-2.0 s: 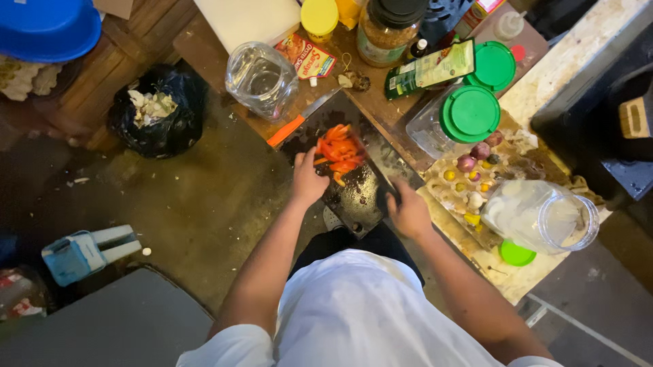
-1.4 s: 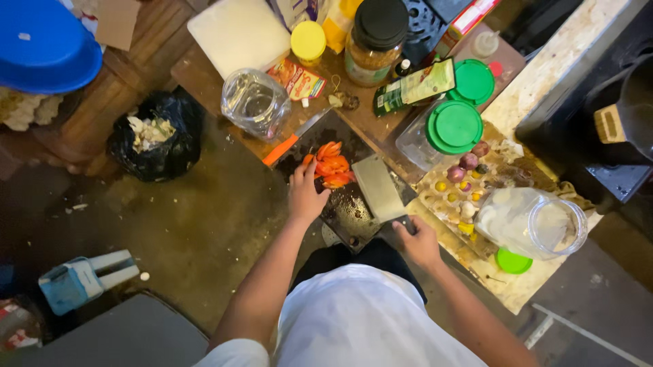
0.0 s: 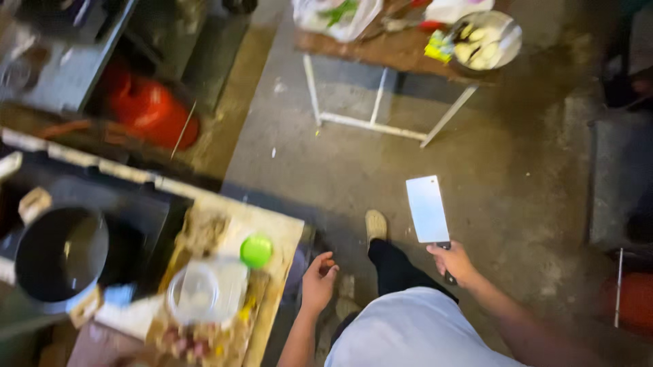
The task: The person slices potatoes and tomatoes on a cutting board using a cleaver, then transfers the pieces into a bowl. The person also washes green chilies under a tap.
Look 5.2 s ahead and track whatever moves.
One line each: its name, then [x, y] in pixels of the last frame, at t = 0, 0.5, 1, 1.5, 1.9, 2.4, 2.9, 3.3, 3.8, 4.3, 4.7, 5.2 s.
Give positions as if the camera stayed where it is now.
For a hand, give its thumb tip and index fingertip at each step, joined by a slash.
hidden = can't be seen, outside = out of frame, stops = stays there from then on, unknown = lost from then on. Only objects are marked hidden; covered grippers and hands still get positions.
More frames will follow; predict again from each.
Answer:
steel cleaver with black handle: [428, 212] [399, 126] [352, 105] [265, 11] outside outside outside outside outside outside outside outside
left hand: [335, 269]/[330, 255] [336, 159]/[330, 148] [262, 106]/[252, 97] [228, 64]/[227, 59] [202, 20]/[202, 19] outside outside outside outside outside outside outside
right hand: [430, 248]/[434, 252] [411, 169]/[410, 161] [362, 138]/[367, 136] [266, 44]/[273, 43] [245, 2]/[251, 4] outside outside outside outside outside outside outside

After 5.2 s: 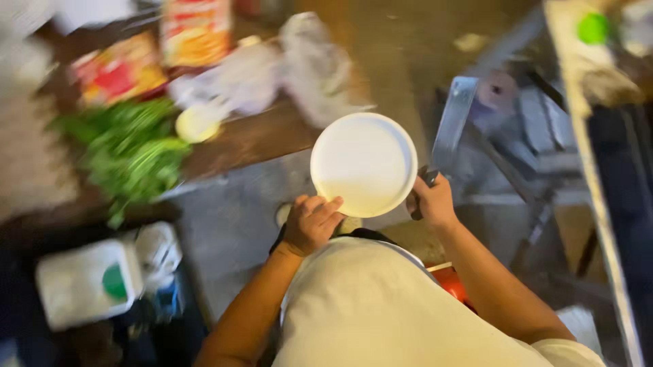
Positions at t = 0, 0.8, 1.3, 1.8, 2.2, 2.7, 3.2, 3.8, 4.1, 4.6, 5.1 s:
steel cleaver with black handle: [451, 131] outside outside outside outside outside outside outside outside outside outside
round white plastic plate: [363, 165] outside outside outside outside outside outside outside outside outside outside
left hand: [342, 217]/[340, 212] outside outside outside outside outside outside outside outside outside outside
right hand: [410, 173]/[412, 188] [573, 25]/[580, 35] outside outside outside outside outside outside outside outside outside

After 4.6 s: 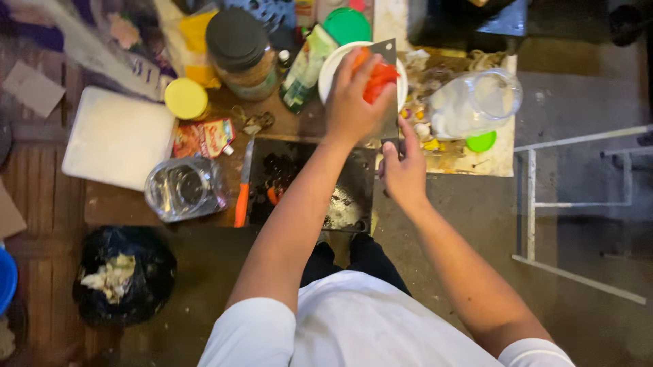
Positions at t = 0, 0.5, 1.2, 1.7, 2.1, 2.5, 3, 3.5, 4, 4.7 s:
steel cleaver with black handle: [384, 92] [408, 91] [391, 156] [398, 163] [395, 170] [397, 165] [395, 177] [379, 186] [336, 169] [313, 184]
round white plastic plate: [360, 82] [329, 117] [318, 116] [302, 117] [279, 128] [331, 167] [354, 170] stops
pile of tomato slices: [375, 79] [323, 141] [304, 139] [300, 143] [294, 149] [329, 170] [353, 170] stops
left hand: [389, 88]/[377, 57] [323, 86]/[296, 77] [294, 96]/[297, 92] [270, 110]/[272, 107] [255, 144]/[258, 139] [308, 181]/[311, 175] [293, 138]/[297, 129] [292, 128]/[294, 129] [306, 190]/[315, 169] [280, 200]/[260, 172]
right hand: [386, 146]/[398, 117] [420, 138]/[431, 111] [380, 198]/[392, 187] [383, 207]/[393, 198] [381, 212]/[391, 204] [382, 206]/[392, 200] [388, 218]/[396, 211] [381, 225]/[388, 219] [347, 211]/[348, 186] [329, 219]/[330, 206]

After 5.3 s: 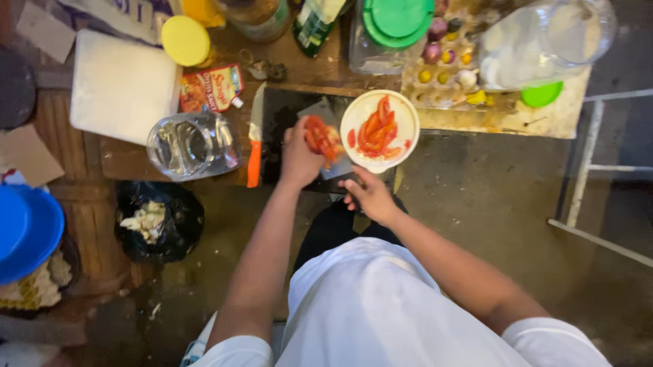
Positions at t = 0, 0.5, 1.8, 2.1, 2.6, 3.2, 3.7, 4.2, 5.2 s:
steel cleaver with black handle: [326, 141] [406, 130] [496, 118] [466, 140] [395, 136] [319, 172] [300, 167] [369, 180] [300, 151]
round white plastic plate: [380, 129] [380, 129] [403, 2] [399, 20] stops
pile of tomato slices: [377, 131] [377, 126] [396, 1] [395, 19] stops
left hand: [324, 157]/[306, 116] [373, 143]/[362, 112] [355, 29]/[345, 10] [325, 49]/[316, 35] [279, 198]/[279, 192] [284, 223]/[284, 219] [262, 196]/[264, 191] [273, 183]/[272, 167] [257, 198]/[256, 188]
right hand: [349, 184]/[350, 167] [414, 176]/[423, 159] [493, 189]/[503, 168] [469, 201]/[477, 184] [411, 175]/[411, 166] [358, 197]/[350, 187] [326, 212]/[319, 196] [367, 215]/[380, 206] [315, 193]/[318, 179]

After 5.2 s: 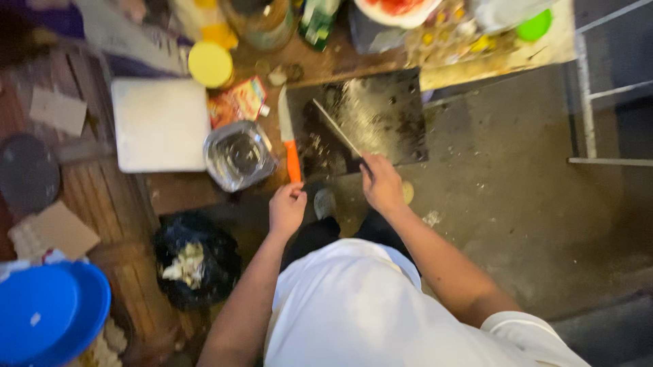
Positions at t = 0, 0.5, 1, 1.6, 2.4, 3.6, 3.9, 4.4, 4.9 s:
steel cleaver with black handle: [339, 131] [382, 98] hidden hidden hidden hidden hidden hidden hidden
left hand: [304, 193]/[301, 185] [338, 179]/[334, 172] [481, 155]/[483, 140] [627, 97]/outside outside outside outside outside outside
right hand: [362, 167]/[362, 152] [419, 125]/[408, 110] [537, 195]/[535, 182] [636, 183]/outside outside outside outside outside outside

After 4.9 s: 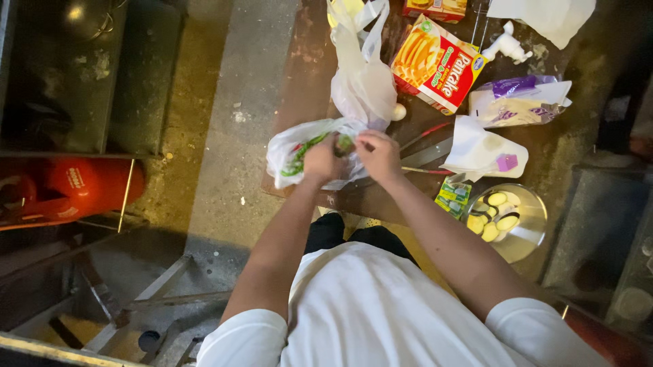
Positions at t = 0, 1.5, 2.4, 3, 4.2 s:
bunch of green chilies: [340, 145] outside outside outside outside
translucent white plastic chili bag: [314, 152] [607, 299] hidden hidden hidden
left hand: [344, 162]/[338, 140] outside outside outside outside
right hand: [357, 142]/[357, 136] outside outside outside outside

